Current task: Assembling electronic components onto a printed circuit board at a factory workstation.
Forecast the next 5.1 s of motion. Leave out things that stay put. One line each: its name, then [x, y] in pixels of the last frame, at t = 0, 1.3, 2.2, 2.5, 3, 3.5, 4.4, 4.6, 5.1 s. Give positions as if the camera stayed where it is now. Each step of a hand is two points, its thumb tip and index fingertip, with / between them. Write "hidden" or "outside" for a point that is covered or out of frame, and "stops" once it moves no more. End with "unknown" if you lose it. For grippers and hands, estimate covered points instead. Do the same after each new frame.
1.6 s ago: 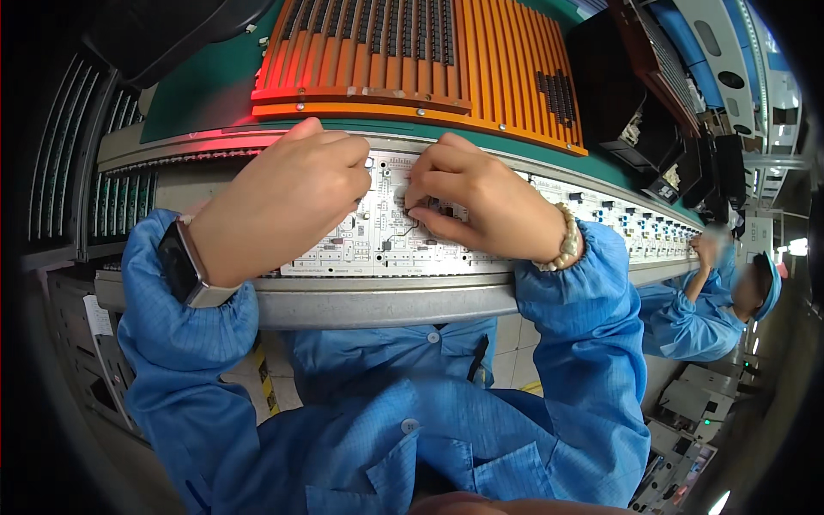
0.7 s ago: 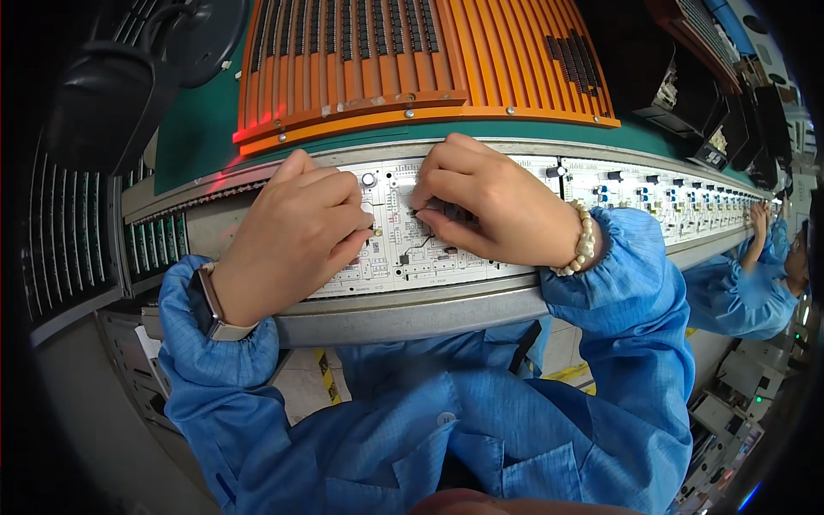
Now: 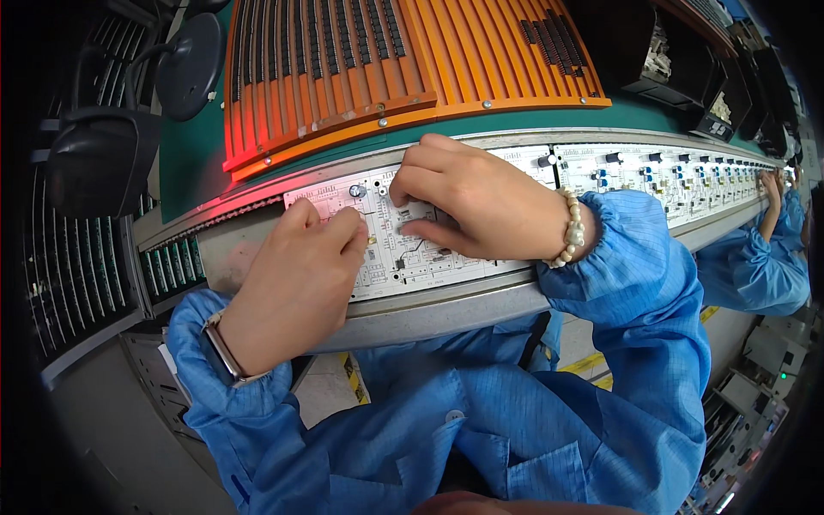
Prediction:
left hand: [349, 262]/[357, 247] [231, 126]/[235, 103] [231, 118]/[230, 99] [234, 116]/[238, 109] [249, 105]/[251, 101] [237, 110]/[225, 87] [218, 112]/[214, 98] [215, 152]/[213, 141] [445, 206]/[443, 189]
right hand: [411, 227]/[406, 201] [431, 216]/[422, 201] [356, 276]/[342, 271] [358, 274]/[349, 264] [356, 267]/[349, 259] [376, 289]/[352, 265] [659, 57]/[661, 43] [614, 30]/[628, 16] [626, 21]/[634, 14]

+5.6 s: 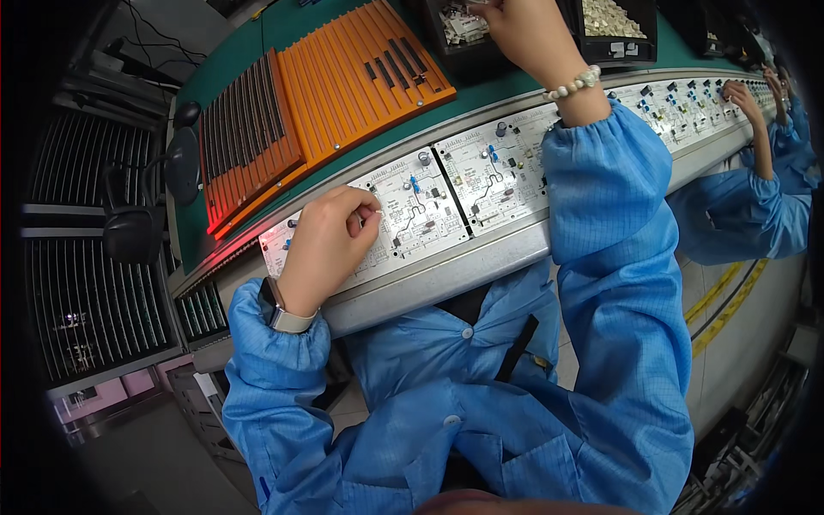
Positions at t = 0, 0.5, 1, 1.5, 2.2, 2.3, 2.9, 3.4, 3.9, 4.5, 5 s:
small white connector strip: [478, 4] [420, 150] [394, 229] [404, 228] [418, 244] [420, 243] stops
left hand: [374, 218]/[371, 208] [346, 227]/[340, 206] [198, 228]/[194, 217] [199, 192]/[197, 187] [195, 202]/[192, 196] [197, 200]/[195, 195] [190, 238]/[186, 227] [306, 259]/[301, 247] [327, 247]/[323, 238] [237, 237]/[236, 232] [231, 215]/[228, 190]
right hand: [480, 1]/outside [425, 172]/[411, 157] [400, 247]/[385, 239] [405, 243]/[389, 239] [425, 240]/[417, 232] [427, 242]/[419, 232] [453, 89]/[466, 32] [446, 72]/[465, 40] [442, 74]/[462, 40] [448, 63]/[459, 15] [463, 51]/[482, 30]

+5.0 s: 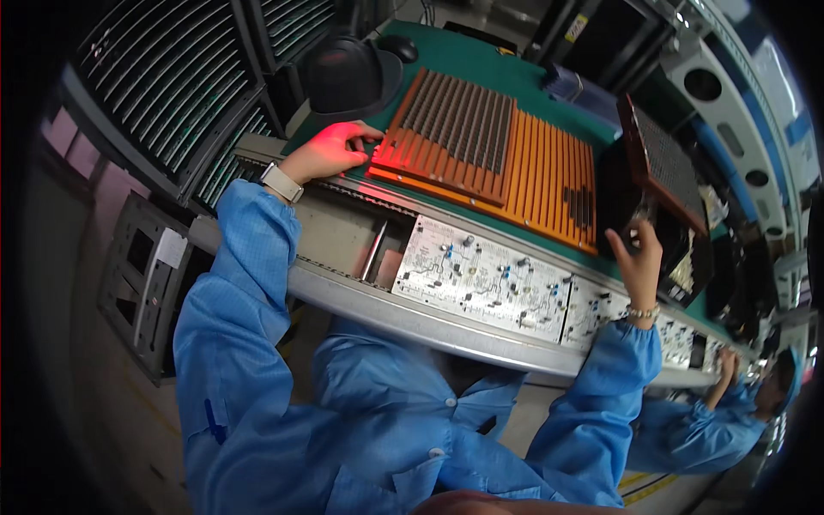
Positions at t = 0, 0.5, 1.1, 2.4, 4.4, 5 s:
small white connector strip: hidden hidden hidden hidden [628, 214] [639, 232]
left hand: [367, 159]/[381, 139] [386, 145]/[385, 140] [382, 143]/[381, 139] [357, 126]/[363, 124] [322, 156]/[325, 148] [405, 244]/[411, 231]
right hand: [610, 231]/[629, 230] [600, 240]/[620, 208] [626, 240]/[632, 226] [500, 314]/[509, 288] [624, 216]/[631, 209] [640, 236]/[645, 224]

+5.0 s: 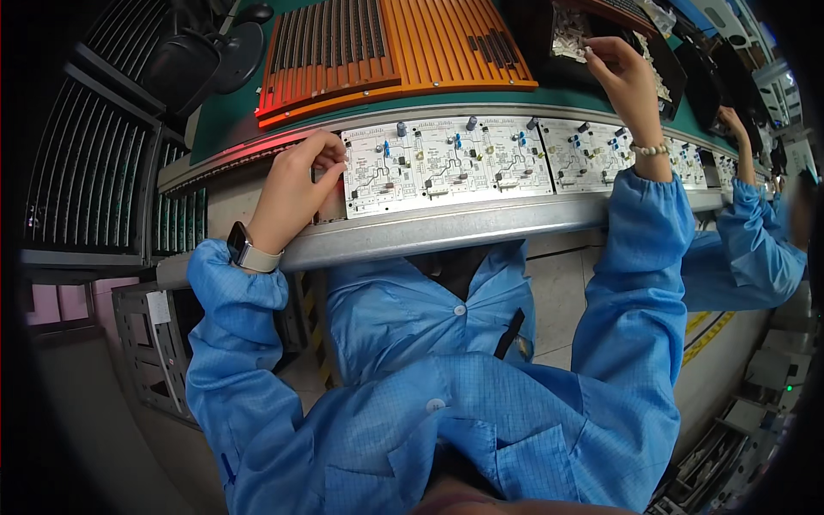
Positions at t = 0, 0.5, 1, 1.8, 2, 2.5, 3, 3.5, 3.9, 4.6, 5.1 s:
white printed circuit board with green underside: hidden hidden hidden [257, 325] [268, 319] [314, 310] [318, 317] [244, 372] [227, 274] [194, 155] [194, 148]
small white connector strip: [583, 51] [455, 148] [373, 195] hidden hidden hidden hidden hidden hidden hidden hidden
left hand: [339, 167]/[339, 153] [343, 174]/[347, 157] [207, 314]/[203, 303] [271, 332]/[275, 328] [265, 327]/[274, 319] [320, 318]/[330, 310] [330, 335]/[331, 335] [203, 364]/[231, 340] [174, 291]/[184, 230] [138, 229]/[144, 210] [135, 218]/[143, 197]
right hand: [585, 54]/[585, 42] [451, 168]/[446, 141] [377, 199]/[374, 189] [441, 177]/[433, 164] [459, 184]/[454, 176] [477, 214]/[472, 210] [412, 287]/[402, 278] [359, 327]/[345, 325] [301, 176]/[287, 189] [234, 122]/[229, 105] [236, 115]/[229, 96]

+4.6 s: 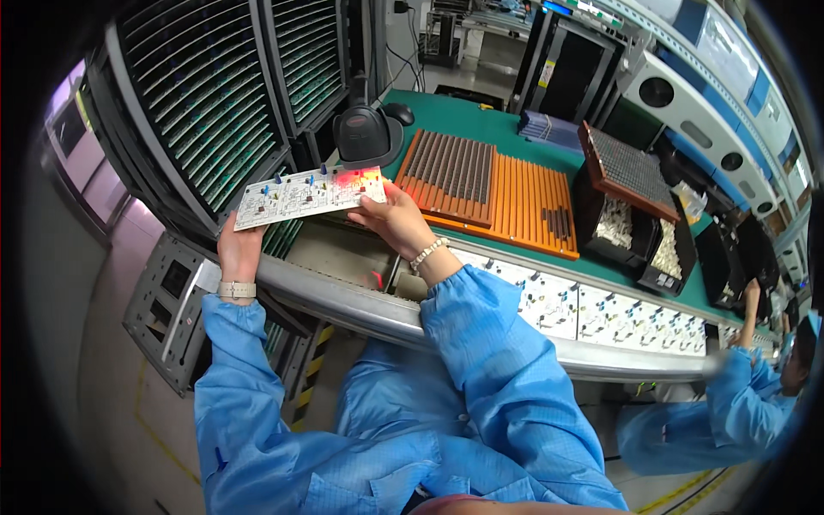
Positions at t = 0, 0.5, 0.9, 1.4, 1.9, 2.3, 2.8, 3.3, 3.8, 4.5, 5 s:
white printed circuit board with green underside: [312, 194] [312, 189] [345, 184] [360, 178] [378, 176] [410, 174] [419, 174] [414, 175] [402, 174] [353, 255] [360, 257]
left hand: [231, 210]/[243, 201] [231, 200]/[246, 191] [264, 187]/[276, 183] [278, 179]/[290, 176] [294, 181]/[303, 179] [324, 180]/[336, 176] [330, 182]/[343, 177] [325, 183]/[336, 178] [316, 182]/[327, 177] [288, 233]/[285, 234] [298, 237]/[290, 239]
right hand: [361, 194]/[358, 178] [364, 190]/[361, 172] [405, 189]/[395, 176] [424, 180]/[411, 171] [450, 171]/[436, 169] [489, 170]/[468, 171] [499, 173]/[483, 172] [495, 172]/[481, 172] [483, 169]/[468, 174] [394, 278]/[419, 286] [403, 279]/[426, 285]

